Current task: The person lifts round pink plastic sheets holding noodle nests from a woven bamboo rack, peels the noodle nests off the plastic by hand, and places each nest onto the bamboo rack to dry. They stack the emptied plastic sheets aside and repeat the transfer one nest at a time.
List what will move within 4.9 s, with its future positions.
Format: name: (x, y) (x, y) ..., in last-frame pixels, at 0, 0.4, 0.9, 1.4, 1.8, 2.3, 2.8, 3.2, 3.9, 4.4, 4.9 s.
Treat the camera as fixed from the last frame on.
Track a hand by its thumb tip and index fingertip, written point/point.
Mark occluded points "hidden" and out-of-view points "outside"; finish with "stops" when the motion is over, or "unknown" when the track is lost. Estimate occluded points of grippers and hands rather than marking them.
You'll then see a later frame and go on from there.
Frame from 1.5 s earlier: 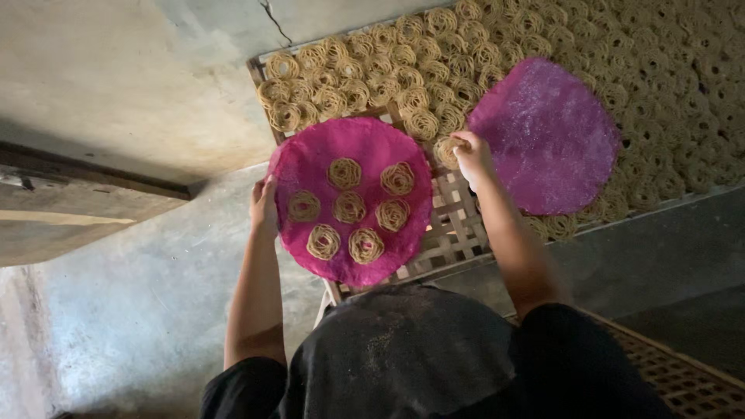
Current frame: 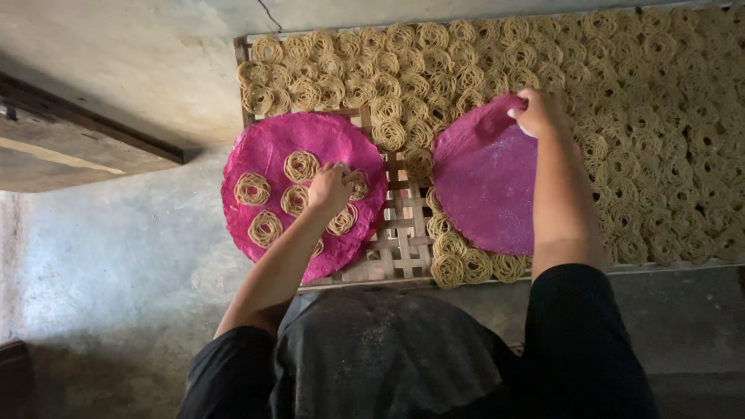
round bright pink plastic sheet: (304, 196) (304, 196) (304, 196) (304, 196) (304, 196) (304, 196) (304, 196) (304, 196) (304, 196) (304, 196) (327, 196)
round purple-pink plastic sheet: (503, 177) (552, 138) (483, 173) stops
noodle nest: (353, 184) (355, 187) (400, 196) (395, 198) stops
noodle nest: (341, 218) (341, 218) (341, 218) (342, 220) (383, 236) (404, 221) (396, 227) stops
noodle nest: (300, 166) (300, 166) (300, 166) (300, 166) (300, 166) (308, 170) (347, 224) (410, 248) (405, 251) stops
noodle nest: (297, 200) (297, 200) (297, 200) (297, 200) (297, 200) (297, 200) (297, 200) (310, 206) (373, 268) (408, 269) (444, 271)
noodle nest: (253, 189) (253, 189) (253, 189) (253, 189) (253, 189) (253, 189) (253, 189) (253, 189) (253, 189) (253, 189) (289, 196)
left hand: (352, 180)/(347, 170) (365, 190)/(362, 185) (343, 217)/(340, 191) (348, 213)/(343, 198) (365, 215)/(363, 203) (309, 169)/(300, 156) (351, 220)/(352, 206) (317, 212)/(312, 185) (356, 268)/(358, 253) (250, 213)/(244, 205) (271, 200)/(281, 190)
right hand: (510, 112)/(518, 102) (514, 126)/(504, 123) (413, 191)/(413, 185) (431, 192)/(435, 175) (406, 232)/(398, 231) (430, 216)/(438, 203) (373, 228)/(371, 220) (427, 249)/(434, 236) (387, 259)/(370, 267) (418, 262)/(439, 248) (281, 206)/(295, 189)

